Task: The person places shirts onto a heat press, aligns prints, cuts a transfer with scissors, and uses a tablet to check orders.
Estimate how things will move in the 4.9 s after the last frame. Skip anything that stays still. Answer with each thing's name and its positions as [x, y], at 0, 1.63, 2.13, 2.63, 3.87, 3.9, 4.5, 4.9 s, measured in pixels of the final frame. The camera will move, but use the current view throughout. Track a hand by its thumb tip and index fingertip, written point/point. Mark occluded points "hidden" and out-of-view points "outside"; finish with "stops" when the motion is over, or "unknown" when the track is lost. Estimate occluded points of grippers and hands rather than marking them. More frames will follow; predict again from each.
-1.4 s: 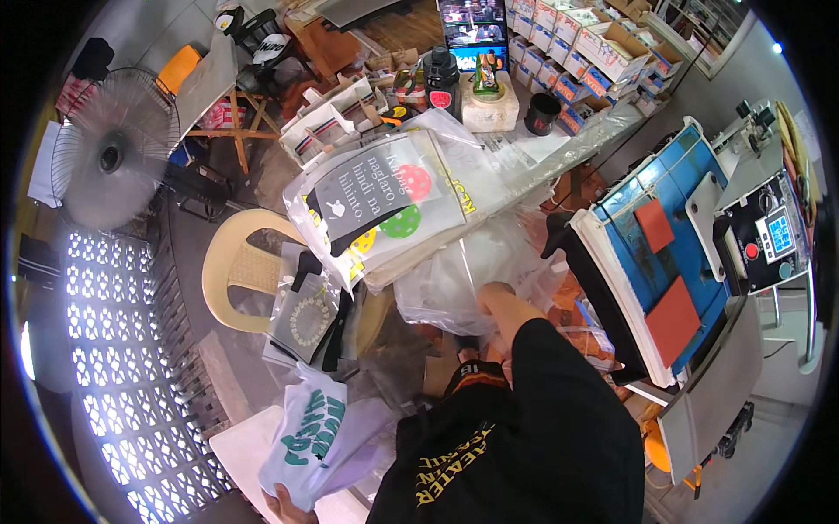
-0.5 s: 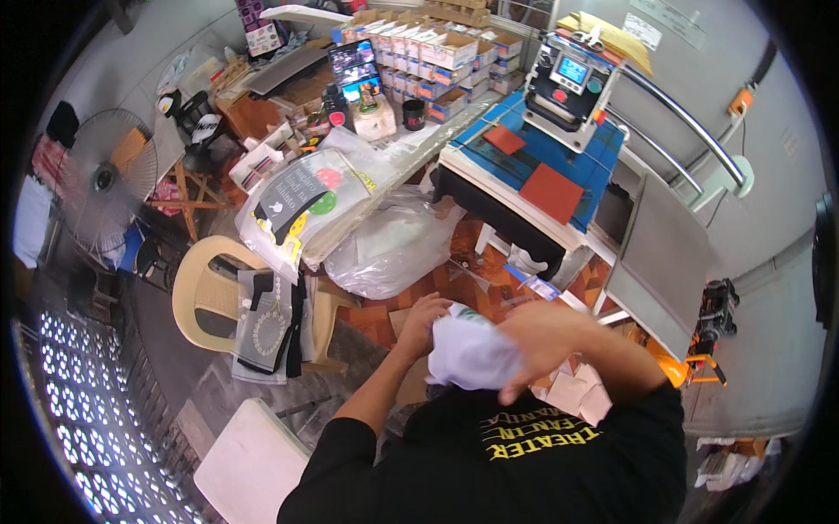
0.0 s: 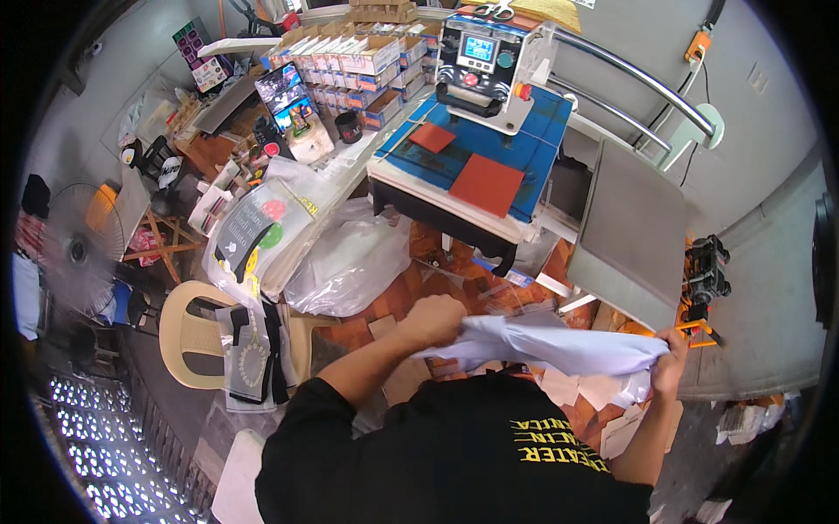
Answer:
white printed t-shirt: [544, 346] [633, 242] [619, 237] [626, 234] [626, 228] [625, 226] [650, 221] [536, 163]
blue heat press head with control box: [482, 118] [482, 118] [482, 118] [482, 118] [447, 101] [438, 104] [526, 126] [598, 149]
left hand: [465, 337]/[464, 319] [614, 148]/[609, 149] [587, 128]/[584, 121] [600, 206]/[597, 187] [443, 112]/[415, 108] [441, 124]/[415, 121] [553, 153]/[529, 136] [446, 274]/[445, 272]
right hand: [653, 347]/[657, 336] [717, 266]/[719, 269] [682, 193]/[685, 192] [652, 212]/[650, 206] [687, 243]/[686, 243] [684, 249]/[683, 248] [605, 249]/[602, 244] [644, 163]/[680, 164]

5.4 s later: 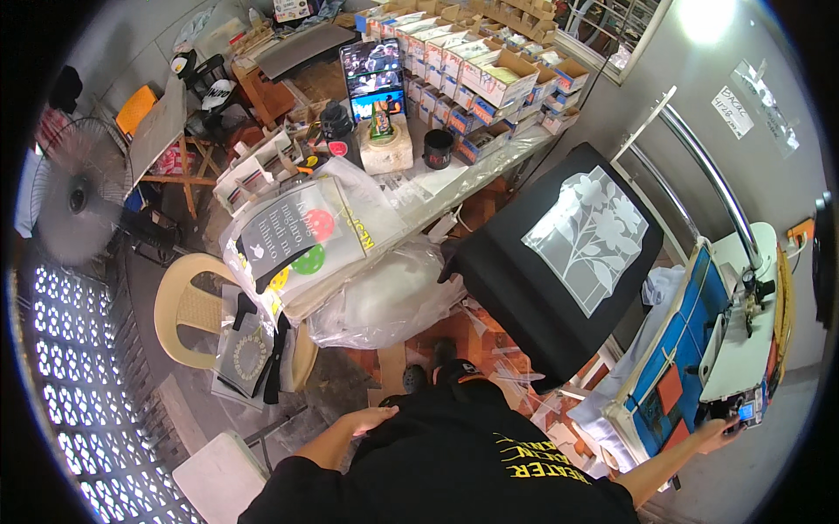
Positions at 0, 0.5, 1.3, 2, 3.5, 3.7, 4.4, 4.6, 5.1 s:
blue heat press head with control box: [708, 354] [697, 367] [704, 360] stops
black t-shirt with floral transfer: [564, 259] [564, 259] [548, 256] [256, 304] [249, 497] [217, 492] [217, 492] [217, 492] hidden
plain black t-shirt: [275, 270] [275, 270] [275, 270] [275, 270] [275, 270] [275, 270] [298, 246] [289, 244] [381, 286]
transfer sheet with white lettering: [275, 237] [275, 237] [275, 237] [275, 237] [275, 237] [275, 237] [266, 231] [249, 221] hidden
left hand: [397, 408]/[403, 419] [423, 368]/[421, 365] [440, 241]/[452, 258] [185, 432]/[157, 421] [260, 488]/[249, 487] [281, 350]/[270, 339] [294, 241]/[295, 236] [269, 232]/[269, 226] [364, 280]/[380, 285]
right hand: [739, 413]/[743, 423] [734, 433]/[737, 438] [577, 370]/[563, 364] [197, 198]/[212, 199] [442, 382]/[451, 385] [431, 374]/[440, 377] [323, 254]/[338, 249] [305, 244]/[319, 245] [398, 308]/[391, 284]

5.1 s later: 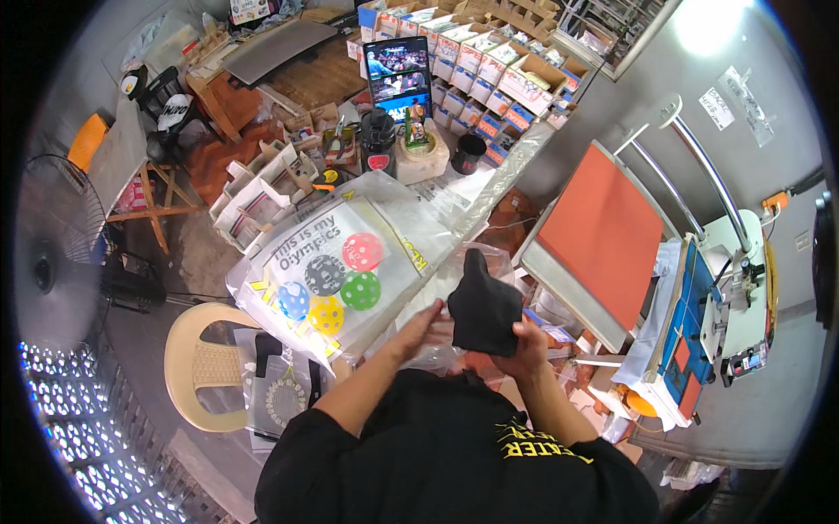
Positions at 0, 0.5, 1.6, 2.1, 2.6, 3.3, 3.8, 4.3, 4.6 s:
plain black t-shirt: [485, 309] [542, 371] [560, 350] [629, 266] [588, 263] [589, 276] stops
small red silicone pad: [682, 354] [682, 354] [682, 354] [682, 354] [682, 354] [682, 354] [687, 362] [681, 302] [583, 231]
left hand: [436, 301]/[445, 301] [523, 369]/[536, 352] [505, 300]/[518, 291] [576, 170]/[567, 166] [536, 207]/[538, 225] [515, 221]/[506, 232] [497, 214]/[489, 221] [612, 245]/[616, 232] [589, 224]/[589, 215]
right hand: [510, 328]/[487, 305] [540, 371]/[546, 357] [610, 385]/[616, 378] [693, 319]/[693, 323] [631, 310]/[614, 307] [637, 333]/[632, 336] [694, 362]/[705, 369] [687, 308]/[704, 311] [612, 254]/[617, 252]

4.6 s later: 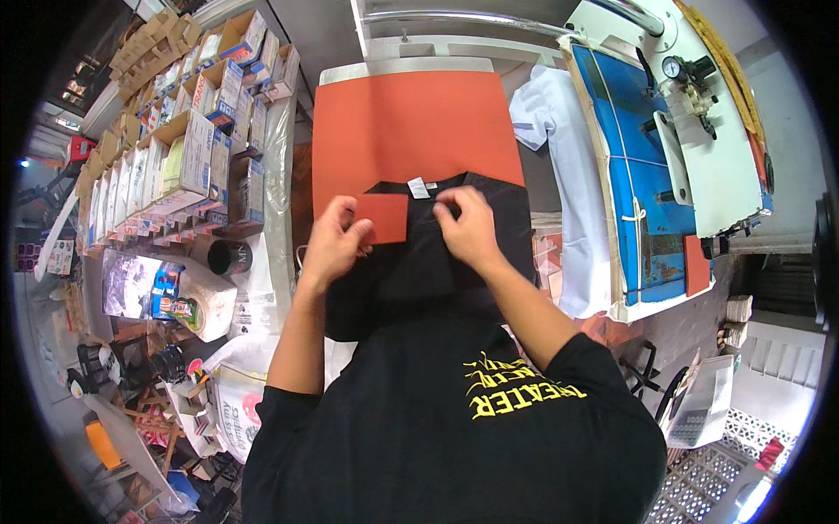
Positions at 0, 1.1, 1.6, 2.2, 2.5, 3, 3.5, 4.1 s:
plain black t-shirt: [426, 259] [425, 261] [423, 258] [419, 252] [419, 256] [379, 267] stops
small red silicone pad: [380, 219] [420, 177] hidden hidden hidden hidden hidden hidden
left hand: [369, 222]/[363, 208] [404, 176]/[399, 170] [402, 193]/[399, 184] [411, 240]/[402, 190] [413, 240]/[406, 198] [76, 267]/[77, 262] [91, 252]/[92, 247] [89, 229]/[91, 220]
right hand: [438, 210]/[443, 199] [442, 188]/[443, 180] [448, 190]/[447, 186] [440, 202]/[441, 183] [424, 228]/[424, 199] [446, 223]/[444, 195] stops

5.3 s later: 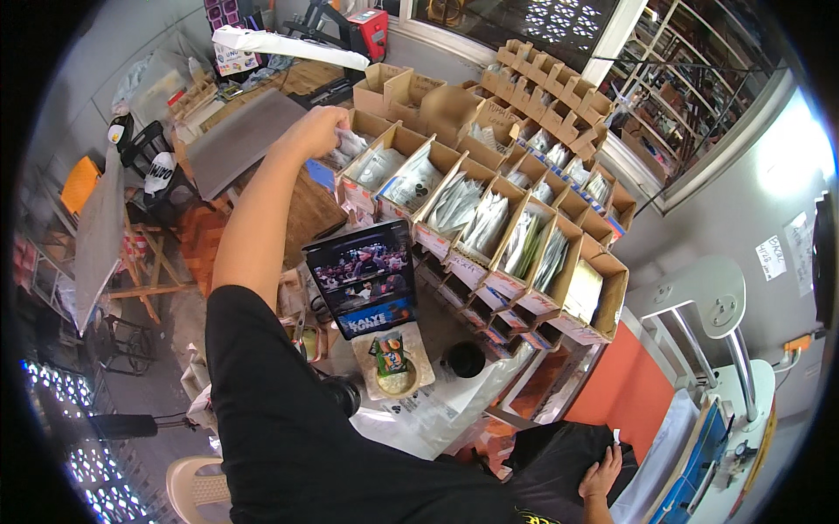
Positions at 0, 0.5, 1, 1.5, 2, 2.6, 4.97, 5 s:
small gray neck label transfer: hidden hidden hidden hidden hidden [333, 110] [326, 71] [331, 72]
left hand: [332, 141]/[339, 132] [334, 151]/[337, 130] [335, 144]/[337, 120] [335, 130]/[334, 120] [340, 142]/[341, 122] [329, 109]/[322, 109] [333, 99]/[341, 70] [340, 92]/[358, 51]

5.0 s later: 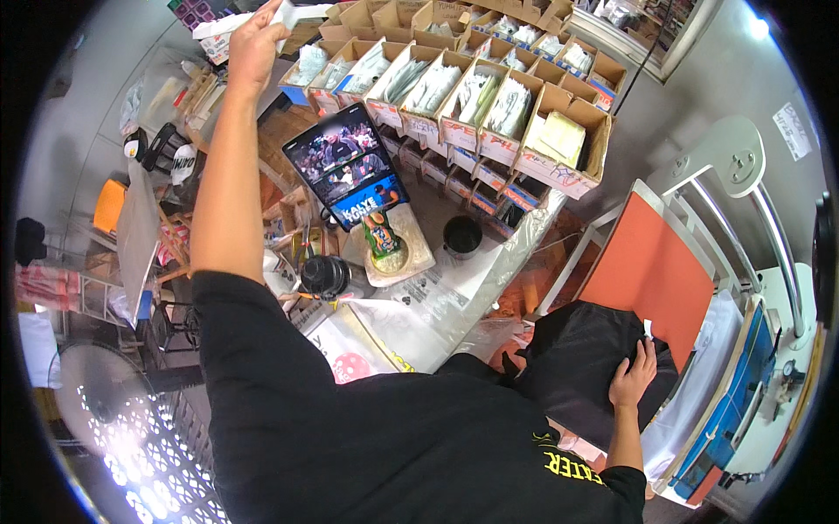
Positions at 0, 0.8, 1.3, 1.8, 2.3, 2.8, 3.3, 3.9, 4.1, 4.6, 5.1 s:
blue heat press head with control box: [750, 393] [750, 393] [750, 393] [750, 393] [750, 393] [750, 393] [750, 393] [742, 421] [744, 419] [716, 469] [702, 481]
small gray neck label transfer: [283, 17] [621, 391] [636, 350] [636, 349] [636, 351] [637, 351] [644, 354] [639, 352] [639, 352] [639, 352] hidden
left hand: [283, 24]/outside [604, 393]/[607, 388] [616, 351]/[615, 345] [612, 356]/[626, 353] [608, 356]/[627, 354] [609, 357]/[625, 355] [632, 337]/[637, 340] [475, 353]/[477, 348] [477, 358]/[480, 356] [455, 379]/[457, 380] [465, 418]/[464, 414]
right hand: [628, 360]/[642, 341] [628, 389]/[623, 389] [635, 372]/[641, 371] unknown

